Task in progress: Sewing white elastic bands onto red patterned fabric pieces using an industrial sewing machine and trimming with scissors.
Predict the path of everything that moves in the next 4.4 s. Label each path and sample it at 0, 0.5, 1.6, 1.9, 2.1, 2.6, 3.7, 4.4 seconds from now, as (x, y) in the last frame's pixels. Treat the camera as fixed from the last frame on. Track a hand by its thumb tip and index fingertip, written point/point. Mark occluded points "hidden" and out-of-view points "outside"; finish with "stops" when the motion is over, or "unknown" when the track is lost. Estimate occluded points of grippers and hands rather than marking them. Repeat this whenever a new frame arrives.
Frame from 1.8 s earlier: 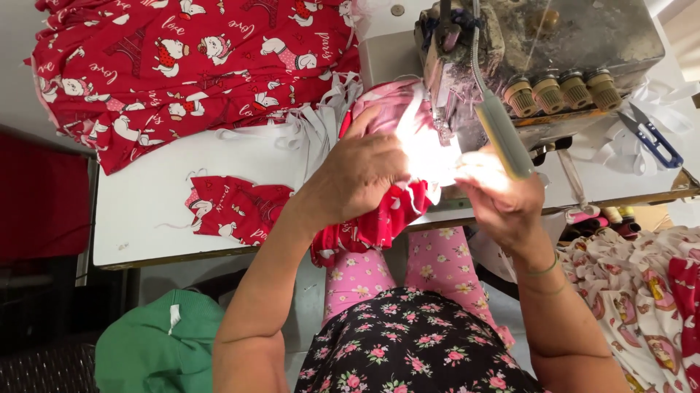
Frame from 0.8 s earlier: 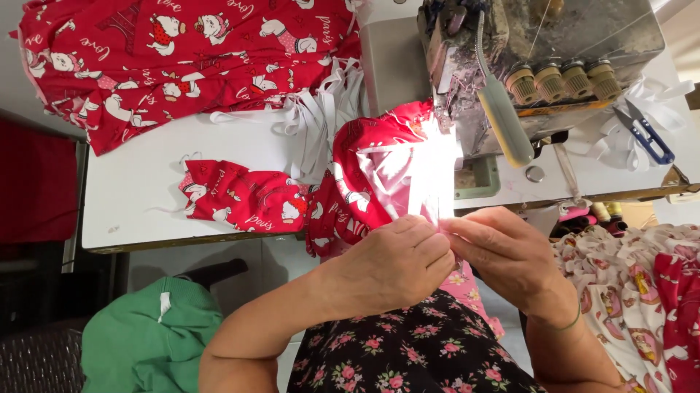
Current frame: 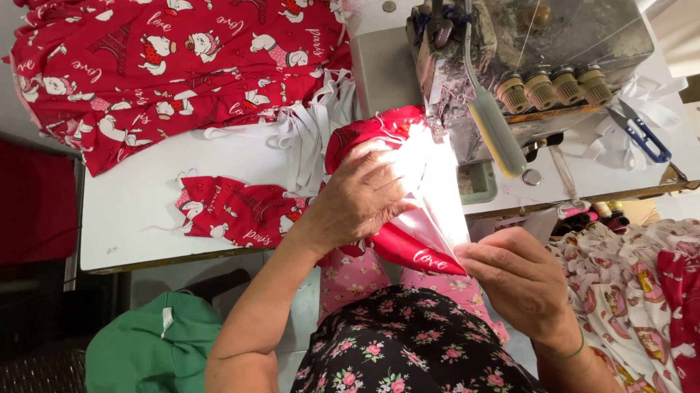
red patterned fabric piece: (402, 191) (396, 168) (372, 162) (381, 182) (400, 166) (407, 170) (380, 163) (380, 160)
white elastic band: (448, 207) (441, 176) (429, 179) (442, 188) (456, 184) (463, 182) (450, 178) (439, 176)
left hand: (415, 204)/(411, 188) (402, 156)/(402, 133) (414, 227)/(406, 228) (456, 293)/(431, 292) (433, 201)/(417, 197) (359, 135)/(369, 140) (460, 225)/(457, 221) (423, 170)/(421, 163)
right hand: (462, 267)/(456, 262) (450, 217)/(448, 212) (447, 173)/(448, 172) (441, 224)/(445, 212) (466, 229)/(454, 230) (460, 238)/(451, 239) (448, 236)/(441, 244) (431, 212)/(427, 202)

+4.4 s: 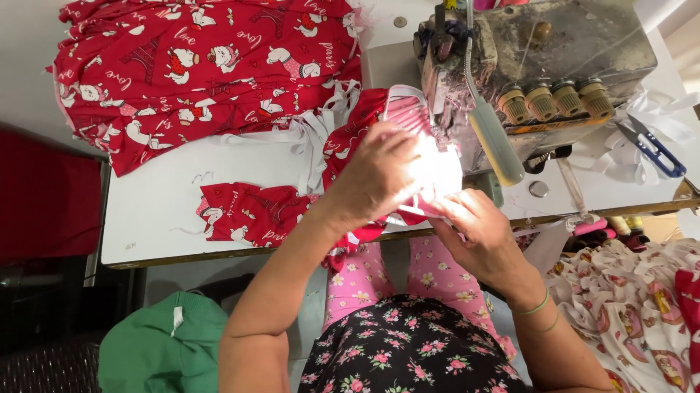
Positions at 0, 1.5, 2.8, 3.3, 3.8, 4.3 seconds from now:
red patterned fabric piece: (383, 164) (373, 204) (385, 182) (397, 201) (400, 197) (394, 185)
white elastic band: (440, 180) (408, 206) (436, 204) (436, 213) (439, 212) (440, 186)
left hand: (425, 174)/(422, 167) (358, 192)/(344, 194) (417, 260)/(415, 241) (400, 208)/(390, 205) (396, 211)/(410, 209) (404, 181)/(392, 178)
right hand: (431, 215)/(427, 204) (435, 218)/(432, 224) (450, 239)/(442, 250) (447, 248)/(440, 261) (457, 262)/(452, 259) (466, 211)/(453, 219)

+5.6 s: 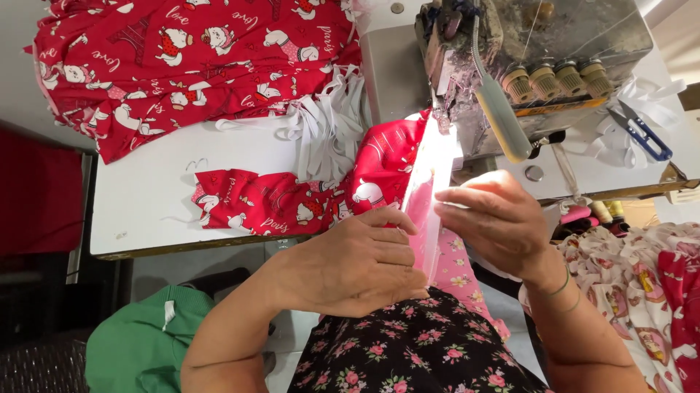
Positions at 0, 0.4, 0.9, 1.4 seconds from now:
left hand: (426, 293)/(416, 286) (415, 279)/(416, 271) (423, 279)/(420, 271) (423, 271)/(421, 264)
right hand: (442, 220)/(437, 211) (442, 209)/(437, 205) (447, 217)/(445, 211) (432, 230)/(445, 226)

